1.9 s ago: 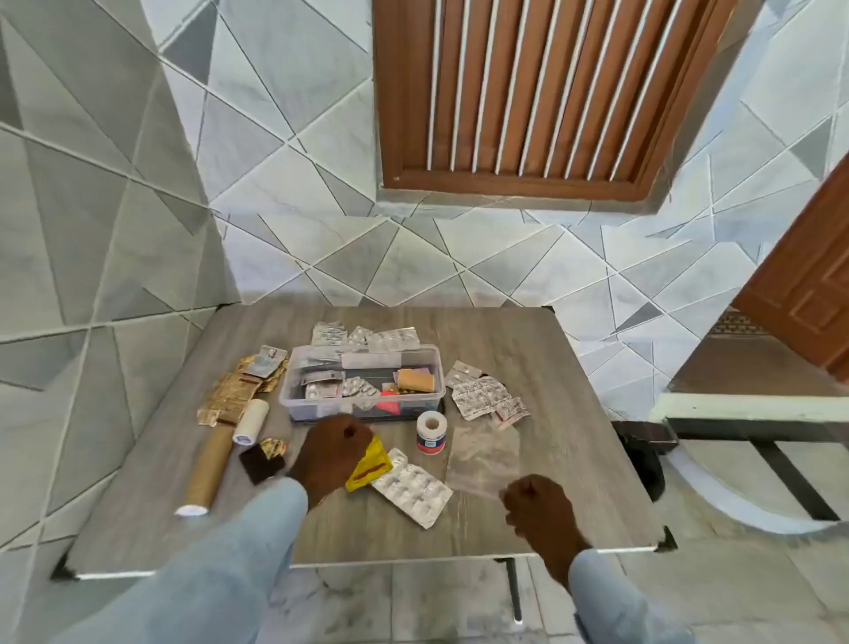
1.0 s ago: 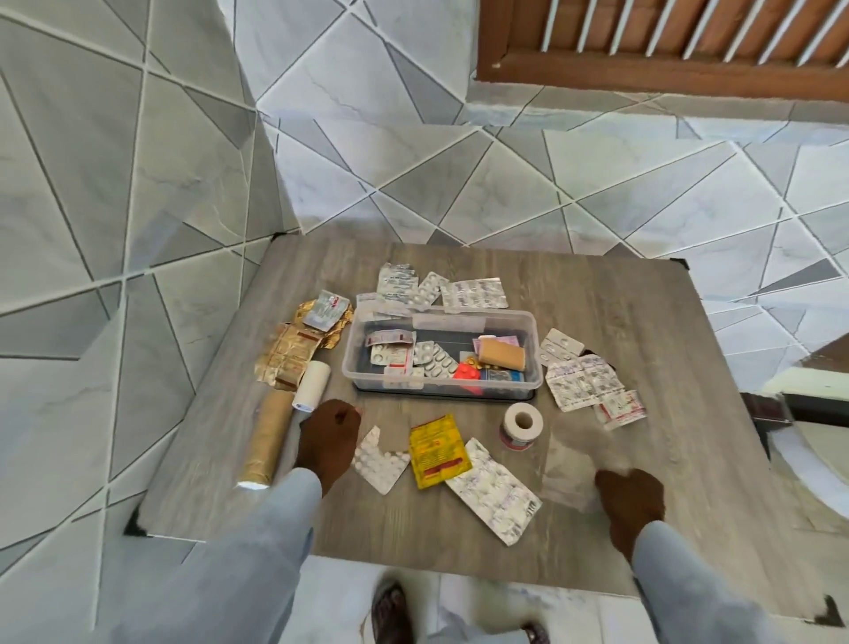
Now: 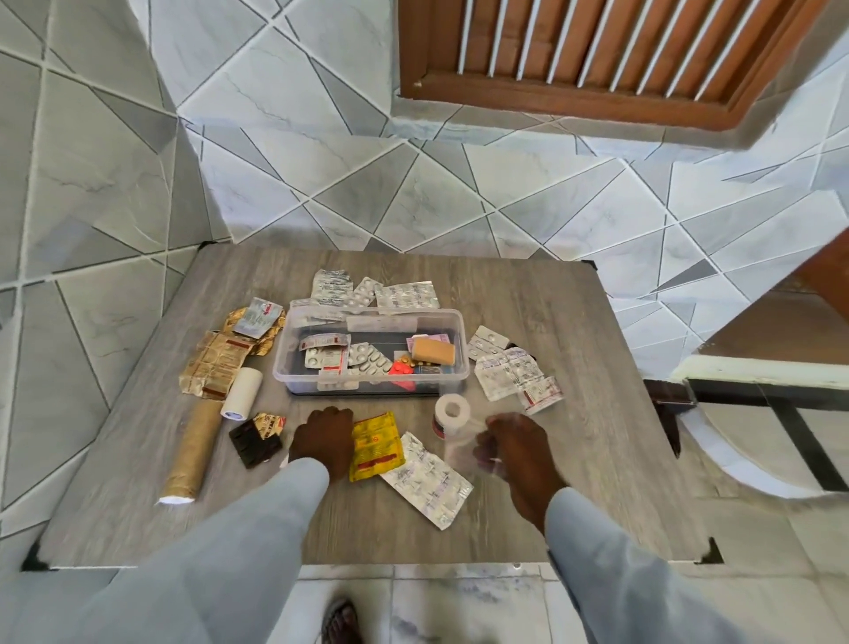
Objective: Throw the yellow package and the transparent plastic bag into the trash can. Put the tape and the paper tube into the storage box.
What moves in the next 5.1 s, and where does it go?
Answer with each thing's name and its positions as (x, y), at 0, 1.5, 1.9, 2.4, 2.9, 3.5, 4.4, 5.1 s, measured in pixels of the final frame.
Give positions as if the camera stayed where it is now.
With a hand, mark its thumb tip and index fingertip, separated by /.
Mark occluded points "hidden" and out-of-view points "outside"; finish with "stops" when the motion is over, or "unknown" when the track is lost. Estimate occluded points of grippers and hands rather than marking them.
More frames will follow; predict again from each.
small yellow packet: hidden outside (824, 453) (726, 403) (639, 425) (604, 444) outside hidden
transparent plastic bag: (471, 441) outside outside (764, 389) (673, 406) (630, 422) hidden hidden
left hand: (345, 437)/(347, 419) outside outside (758, 385)/(758, 384) (663, 402)/(666, 405) (621, 423)/(616, 426) (765, 215)/(767, 209) outside
right hand: (488, 425)/(482, 425) outside outside (814, 403)/(807, 393) (700, 412)/(689, 411) (649, 426)/(644, 425) (806, 217)/(796, 203) outside

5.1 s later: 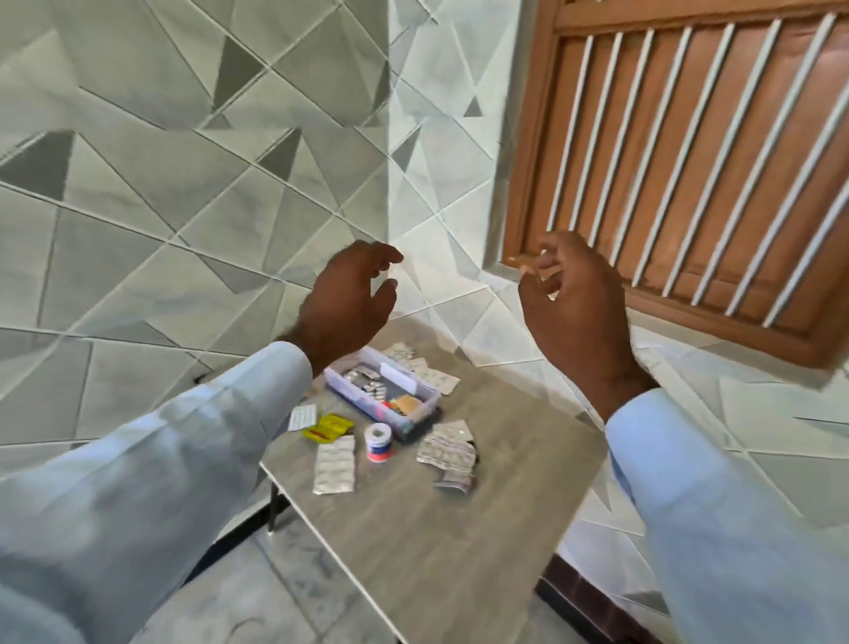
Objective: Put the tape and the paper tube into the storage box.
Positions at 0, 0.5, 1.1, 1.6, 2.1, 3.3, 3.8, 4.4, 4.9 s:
tape roll with red and blue label: (378, 442) (378, 442) (378, 442) (384, 441) (385, 392) (385, 380) (383, 386) (360, 384) (357, 384)
white bandage roll: hidden (316, 369) (316, 369) (316, 369) (316, 367) (361, 361) (367, 361) (359, 355) (359, 355)
left hand: (390, 284)/(397, 261) (261, 293)/(280, 280) (301, 367)/(312, 362) (319, 355)/(319, 360) (310, 361)/(307, 358) (348, 359)/(369, 340) (352, 350)/(364, 347) (340, 346)/(345, 350) (319, 335)/(324, 338)
right hand: (526, 267)/(532, 244) (358, 304)/(367, 293) (364, 384)/(373, 382) (353, 412)/(386, 417) (363, 374)/(372, 367) (364, 360)/(389, 365) (363, 371)/(380, 369) (350, 365)/(365, 362) (341, 373)/(358, 367)

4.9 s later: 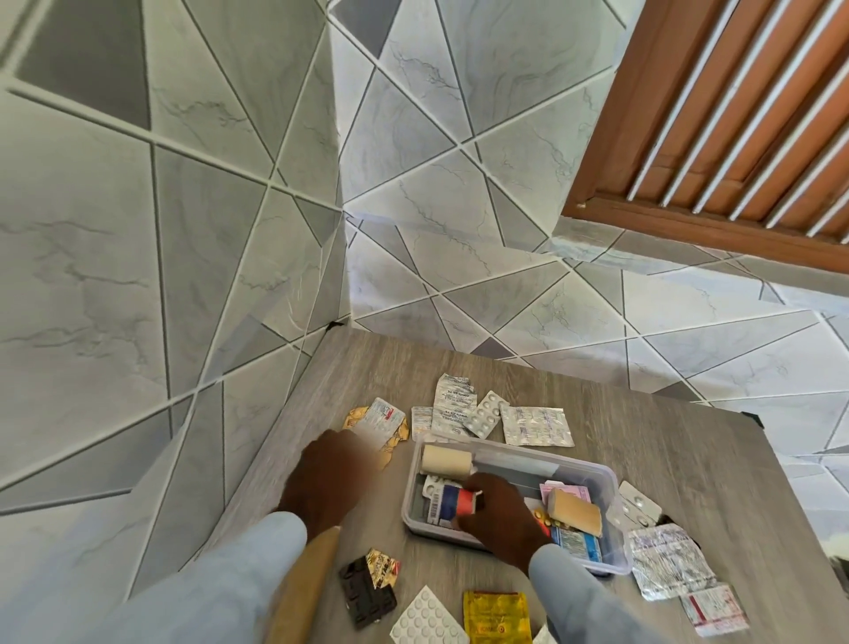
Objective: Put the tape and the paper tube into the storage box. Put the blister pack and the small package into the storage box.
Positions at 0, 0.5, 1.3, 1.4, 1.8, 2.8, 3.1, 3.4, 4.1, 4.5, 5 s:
yellow foil medicine strip with red label: (497, 620) (497, 620) (497, 620) (497, 620) (497, 620) (497, 620) (497, 620) (497, 620) (497, 620) (480, 579) (464, 589)
tape roll with red and blue label: (454, 505) hidden hidden hidden hidden (437, 504) stops
brown paper tube: (302, 584) (301, 592) (510, 485) (517, 486) (511, 493) (518, 483) stops
long silver blister pack: (544, 636) (544, 636) (544, 636) (544, 636) (544, 636) (544, 636) (544, 636) outside (537, 628) (494, 619) (498, 620)
dark blister pack with small gold packet: (370, 586) (370, 586) (370, 586) (370, 586) (370, 586) (370, 586) (370, 586) (377, 581) (394, 569) (389, 571) (384, 592)
left hand: (361, 464)/(366, 460) (334, 546)/(301, 518) (505, 497)/(514, 463) (503, 487)/(513, 461) (486, 479)/(503, 458) (444, 518)/(453, 493) (419, 555)/(427, 538) (416, 642)/(414, 584) (389, 626)/(393, 563) (387, 609)/(374, 553) (368, 614)/(369, 584)
right hand: (454, 523)/(459, 486) (377, 500)/(372, 495) (532, 478)/(528, 468) (559, 484)/(553, 475) (542, 488)/(540, 473) (549, 498)/(554, 474) (538, 608)/(556, 577) outside outside/(556, 643) outside/(520, 610) (494, 616)/(508, 591)

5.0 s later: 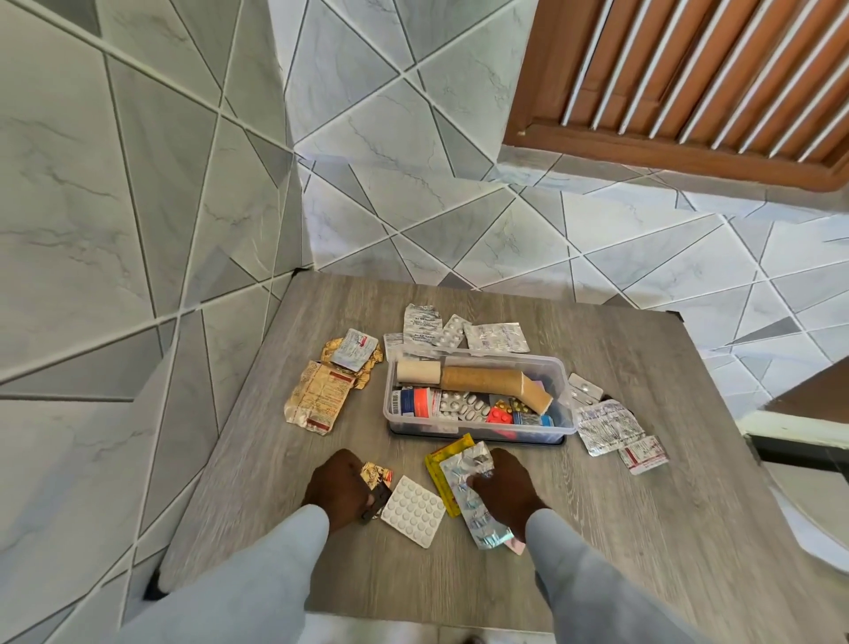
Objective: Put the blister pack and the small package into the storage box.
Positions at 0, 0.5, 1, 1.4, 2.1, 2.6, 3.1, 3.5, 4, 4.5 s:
yellow foil medicine strip with red label: (444, 471) (445, 465) (489, 373) (466, 403) hidden hidden hidden hidden hidden hidden
long silver blister pack: (475, 494) (478, 485) (508, 379) (488, 404) (504, 417) (503, 403) (503, 403) (503, 403) hidden hidden
dark blister pack with small gold packet: (375, 490) (374, 475) (437, 390) (431, 373) (480, 409) (474, 407) (474, 407) (474, 407) (474, 407) hidden
white square blister pack: (413, 510) (413, 510) (413, 510) (413, 510) (413, 510) (413, 510) (426, 516) (427, 519) (475, 382) (478, 398)
pink blister pack: (515, 544) (515, 544) (515, 544) (515, 544) (515, 544) (515, 544) (484, 513) (501, 443) (508, 401) (515, 426)
left hand: (365, 495)/(362, 473) (372, 480)/(361, 460) (431, 395)/(437, 376) (422, 373)/(424, 349) (477, 397)/(482, 381) (499, 400)/(478, 410) (414, 545)/(427, 476) (423, 521)/(428, 492) (453, 371)/(468, 361) (486, 375)/(487, 361)
right hand: (471, 478)/(481, 461) (481, 464)/(483, 441) (524, 381)/(514, 360) (491, 380)/(472, 362) (519, 396)/(501, 394) (518, 408)/(518, 406) (489, 537)/(500, 501) (501, 464)/(517, 430) (547, 406)/(527, 381) (564, 389)/(551, 373)

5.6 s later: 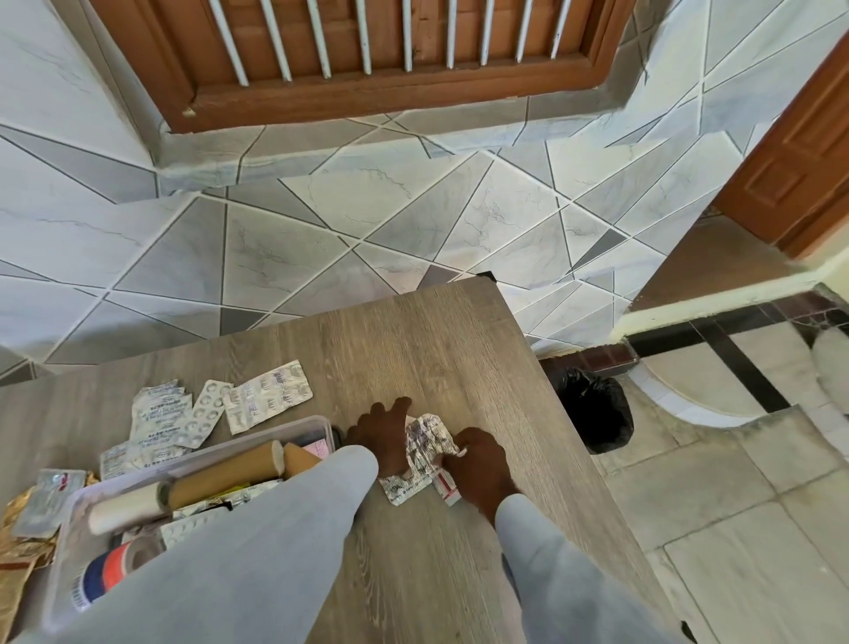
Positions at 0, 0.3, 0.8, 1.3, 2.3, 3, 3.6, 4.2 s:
bunch of silver medicine strips: (424, 455) (432, 455) (421, 436) (241, 504) (243, 522) (261, 519) stops
small white and dark blister pack pair: (346, 464) (346, 464) (346, 464) (346, 464) (346, 464) (412, 457) (392, 465) (385, 457)
wide silver blister pack: (268, 396) (268, 396) (268, 396) (268, 396) (268, 396) (268, 396) (278, 389) (293, 390)
left hand: (406, 477)/(408, 399) (416, 469)/(414, 427) (402, 431)/(404, 417) (197, 513)/(227, 477) (170, 515)/(217, 474) (316, 423)/(328, 407) (257, 405)/(249, 371) (270, 399)/(263, 368)
right hand: (438, 456)/(449, 449) (446, 459)/(446, 447) (435, 424)/(427, 426) (263, 521)/(252, 493) (272, 509)/(279, 490) (410, 475)/(425, 422) (393, 459)/(401, 424) (381, 460)/(399, 433)

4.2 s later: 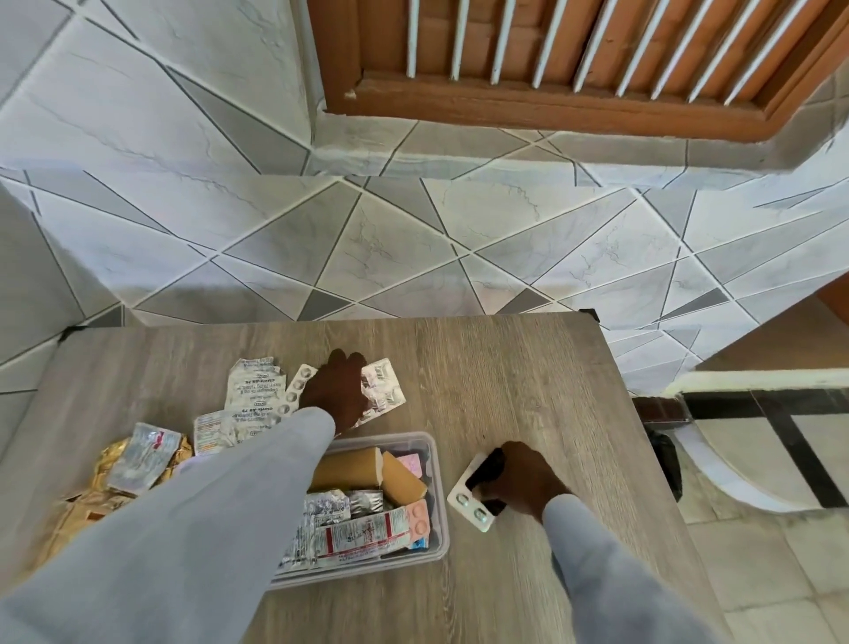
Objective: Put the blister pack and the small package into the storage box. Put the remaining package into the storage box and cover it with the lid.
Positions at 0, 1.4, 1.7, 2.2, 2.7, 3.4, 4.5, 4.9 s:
small white and dark blister pack pair: (480, 490) (380, 510) (380, 510) (380, 510) (380, 510) (380, 510) hidden hidden
wide silver blister pack: (375, 390) (330, 521) (330, 521) (330, 521) (330, 521) hidden hidden hidden
gold medicine strips with red label: (80, 522) (80, 522) (97, 560) (28, 563) (24, 505) (306, 537) (317, 553) (253, 511)
crumpled gold foil strip with silver packet: (141, 459) (141, 459) (141, 459) (111, 474) (117, 430) (437, 485) (376, 498) (374, 495)
left hand: (367, 401)/(363, 367) (62, 540)/(16, 500) (87, 539)/(54, 525) (14, 550)/(21, 520) outside (285, 516)/(341, 472) (329, 531)/(333, 474) (320, 540)/(341, 475)
right hand: (475, 493)/(492, 466) (189, 495)/(206, 455) (96, 477)/(128, 421) (119, 490)/(141, 430) (123, 440)/(124, 413) (458, 499)/(454, 486) (382, 513)/(400, 481) (347, 537)/(372, 474)

